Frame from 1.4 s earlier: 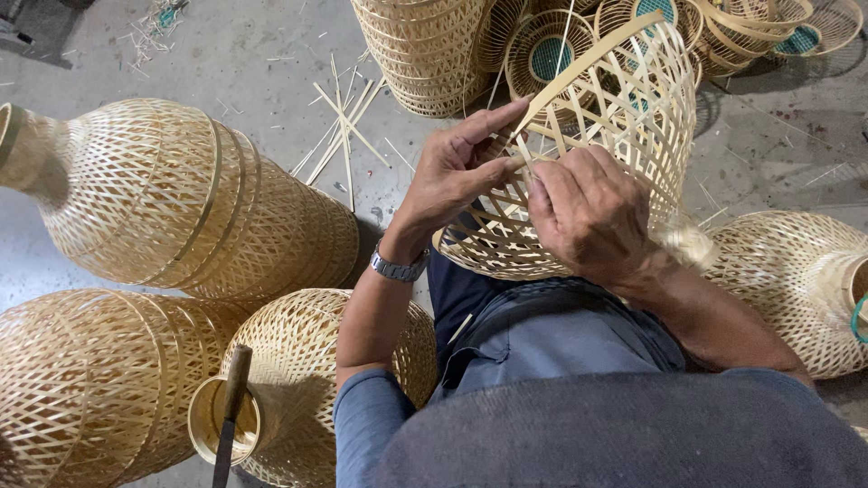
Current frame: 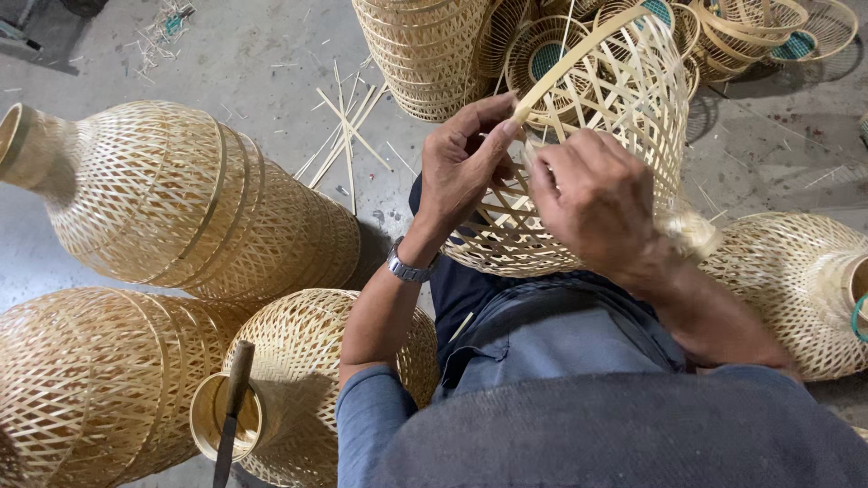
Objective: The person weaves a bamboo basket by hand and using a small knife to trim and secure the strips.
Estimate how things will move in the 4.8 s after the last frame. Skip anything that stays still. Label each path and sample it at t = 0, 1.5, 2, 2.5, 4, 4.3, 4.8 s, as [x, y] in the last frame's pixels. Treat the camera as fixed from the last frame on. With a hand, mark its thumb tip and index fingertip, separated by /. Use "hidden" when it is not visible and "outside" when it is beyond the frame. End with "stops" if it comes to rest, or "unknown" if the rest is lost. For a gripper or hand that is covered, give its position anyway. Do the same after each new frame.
unfinished open-weave bamboo basket: [583, 142] [562, 138] [558, 125] [551, 127] [544, 131] [548, 134] [553, 134]
left hand: [512, 125]/[514, 98] [487, 95]/[491, 67] [479, 75]/[469, 42] [472, 71]/[462, 38] [449, 76]/[439, 47] [465, 88]/[447, 50] [501, 135]/[448, 48]
right hand: [537, 158]/[547, 162] [541, 124]/[541, 126] [542, 197]/[568, 187] [546, 194]/[555, 183] [559, 202]/[558, 186] [539, 206]/[546, 203] [542, 204]/[541, 208]

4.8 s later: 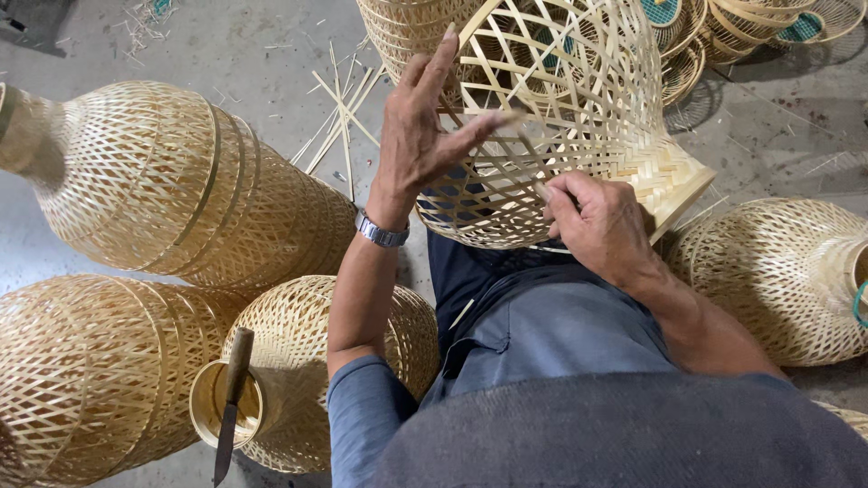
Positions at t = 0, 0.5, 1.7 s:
left hand: [502, 120]/[448, 28] [510, 141]/[451, 32] [532, 175]/[461, 36]

